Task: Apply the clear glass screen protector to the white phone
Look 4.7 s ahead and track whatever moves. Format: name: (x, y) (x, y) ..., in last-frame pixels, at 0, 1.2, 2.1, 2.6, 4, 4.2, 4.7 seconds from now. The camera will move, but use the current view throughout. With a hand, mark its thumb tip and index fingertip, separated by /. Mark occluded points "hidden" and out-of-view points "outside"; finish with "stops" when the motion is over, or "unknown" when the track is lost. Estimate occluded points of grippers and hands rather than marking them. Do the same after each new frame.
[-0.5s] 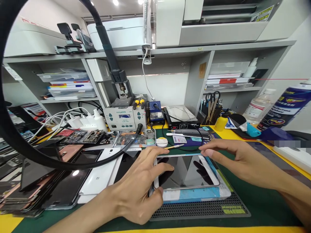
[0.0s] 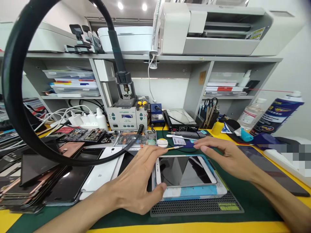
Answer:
clear glass screen protector: (186, 171) (184, 169) (178, 170) (181, 170) (184, 170) stops
left hand: (159, 184)/(169, 153) (155, 185)/(162, 151) (155, 186)/(162, 151) (157, 186)/(163, 152) (155, 184)/(161, 151) stops
right hand: (200, 148)/(193, 150) (188, 160)/(179, 165) (183, 169)/(169, 159) (186, 160)/(174, 160) (193, 152)/(184, 159) (188, 156)/(176, 157) (191, 153)/(182, 161)

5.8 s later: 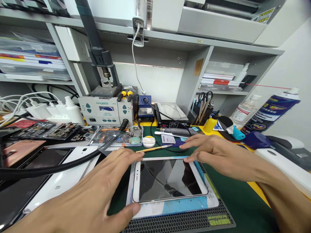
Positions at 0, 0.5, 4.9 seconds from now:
right hand: (190, 154)/(186, 164) (172, 163)/(160, 164) (179, 156)/(171, 148)

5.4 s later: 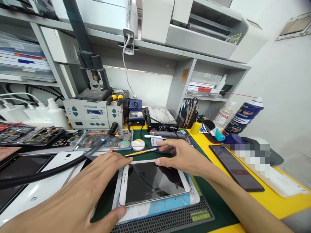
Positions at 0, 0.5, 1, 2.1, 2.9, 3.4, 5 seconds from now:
right hand: (155, 162)/(155, 146) (164, 163)/(161, 147) (169, 167)/(163, 147) (162, 165)/(158, 148) (172, 177)/(160, 153) (177, 176)/(163, 153) (174, 179)/(162, 152)

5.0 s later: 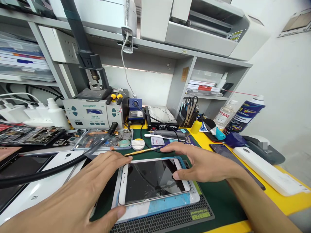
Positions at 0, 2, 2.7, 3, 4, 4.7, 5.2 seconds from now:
right hand: (174, 178)/(161, 151) (181, 195)/(164, 151) (190, 192)/(169, 151) (176, 183)/(163, 147) (179, 189)/(164, 148) (182, 169)/(168, 146) (176, 142)/(174, 146)

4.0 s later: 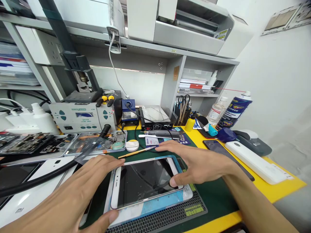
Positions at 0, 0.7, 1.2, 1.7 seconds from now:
right hand: (172, 187)/(157, 148) (175, 167)/(161, 145) (168, 141)/(167, 145) (165, 164)/(161, 163)

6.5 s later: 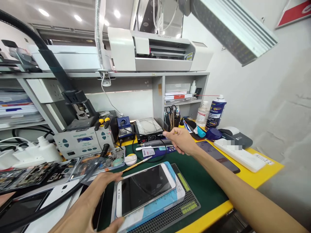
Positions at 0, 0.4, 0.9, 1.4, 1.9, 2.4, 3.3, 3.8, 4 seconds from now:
right hand: (163, 132)/(170, 139) (167, 133)/(168, 130) (169, 133)/(170, 126) (165, 138)/(165, 131) (163, 141)/(162, 136) (162, 145)/(161, 139) (158, 148)/(157, 142) (160, 149)/(158, 144) (159, 152)/(157, 147)

